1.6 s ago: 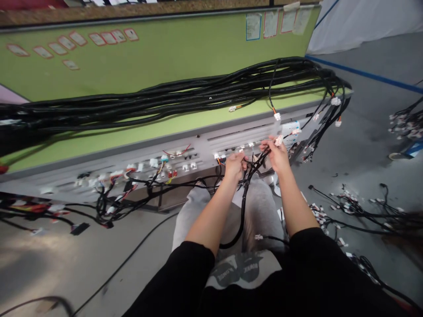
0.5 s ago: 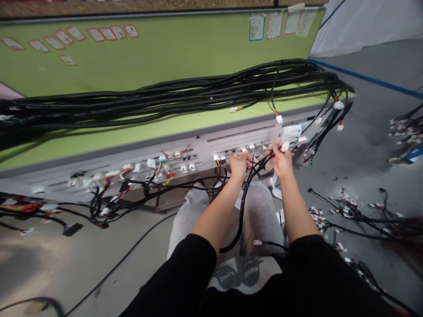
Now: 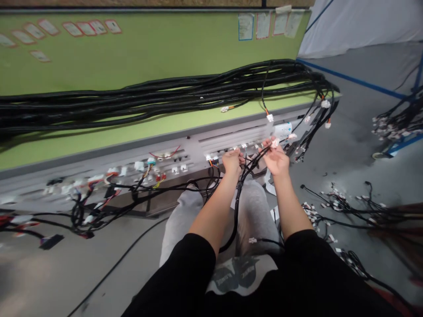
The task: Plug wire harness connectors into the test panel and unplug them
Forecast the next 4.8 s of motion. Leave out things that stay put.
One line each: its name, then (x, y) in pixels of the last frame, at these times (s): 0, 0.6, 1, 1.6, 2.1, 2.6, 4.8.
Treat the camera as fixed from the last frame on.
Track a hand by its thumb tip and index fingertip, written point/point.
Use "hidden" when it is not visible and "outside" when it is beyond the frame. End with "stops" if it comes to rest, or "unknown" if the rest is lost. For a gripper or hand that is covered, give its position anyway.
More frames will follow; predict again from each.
right hand: (272, 149)/(274, 141) (267, 147)/(272, 140) (276, 138)/(274, 141) (267, 145)/(269, 145) (263, 145)/(267, 142) (279, 138)/(278, 141) (251, 144)/(252, 150)

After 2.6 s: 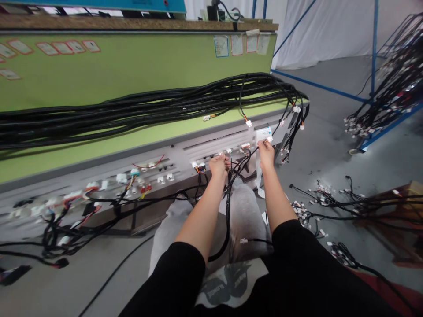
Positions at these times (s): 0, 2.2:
right hand: (260, 140)/(259, 144) (234, 148)/(236, 154)

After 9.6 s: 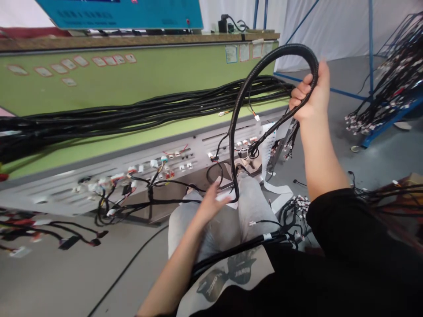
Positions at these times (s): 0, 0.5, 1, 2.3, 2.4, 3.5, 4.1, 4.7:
black wire harness with white connectors: (235, 123) (212, 115) (207, 187) (201, 200) (200, 201) (192, 195) (193, 199) (194, 200)
left hand: (223, 195)/(219, 185) (149, 169)/(155, 178) (121, 251)/(125, 245) (162, 255)/(160, 256) (160, 256)/(159, 256) (149, 254)/(151, 250) (148, 259)/(149, 253) (147, 256)/(149, 254)
right hand: (323, 61)/(307, 80) (306, 112)/(295, 131) (259, 151)/(258, 153) (251, 144)/(252, 146) (253, 144)/(254, 144) (216, 167)/(217, 172) (214, 162)/(214, 166) (213, 159)/(214, 165)

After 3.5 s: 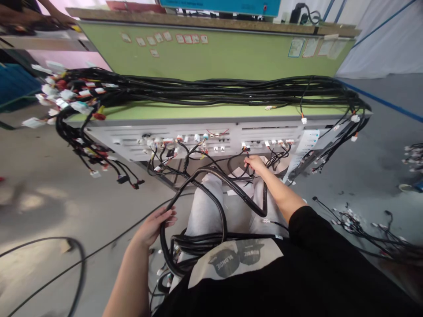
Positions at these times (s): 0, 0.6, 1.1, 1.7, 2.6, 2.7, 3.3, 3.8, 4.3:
black wire harness with white connectors: (218, 176) (218, 179) (219, 180) (216, 177) (214, 185) (213, 185) (214, 188) (213, 190) (210, 190)
right hand: (245, 158)/(245, 163) (245, 152)/(244, 156) (245, 149)/(244, 155) (245, 146)/(244, 152) (248, 155)/(245, 154) (247, 156)/(245, 153) (246, 159)/(243, 154) (248, 154)/(245, 157) (244, 150)/(243, 155)

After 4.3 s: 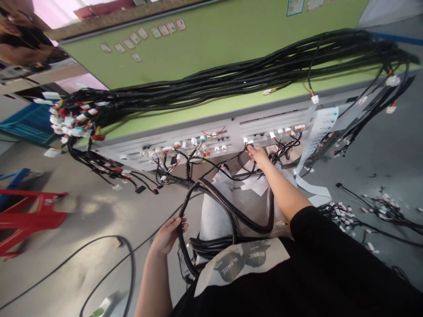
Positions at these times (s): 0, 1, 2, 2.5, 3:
black wire harness with white connectors: (217, 193) hidden (229, 212) (226, 196) (233, 192)
left hand: (183, 219)/(183, 217) (173, 198)/(171, 193) (250, 152)/(249, 155) (180, 156)/(184, 152) (191, 148)/(194, 148)

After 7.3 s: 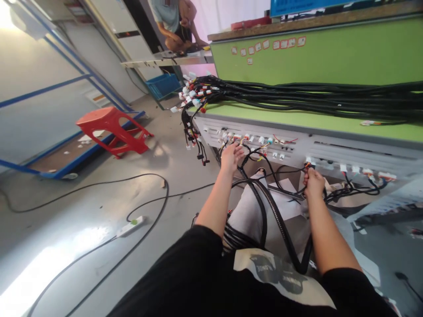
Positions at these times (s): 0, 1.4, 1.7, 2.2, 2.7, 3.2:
black wire harness with white connectors: (270, 198) (266, 190) (267, 190) (266, 190) (267, 189) (265, 184)
left hand: (232, 145)/(235, 144) (233, 151)/(230, 151) (222, 147)/(222, 146) (225, 146)/(226, 149) (226, 141)/(226, 145) (223, 147)/(224, 149)

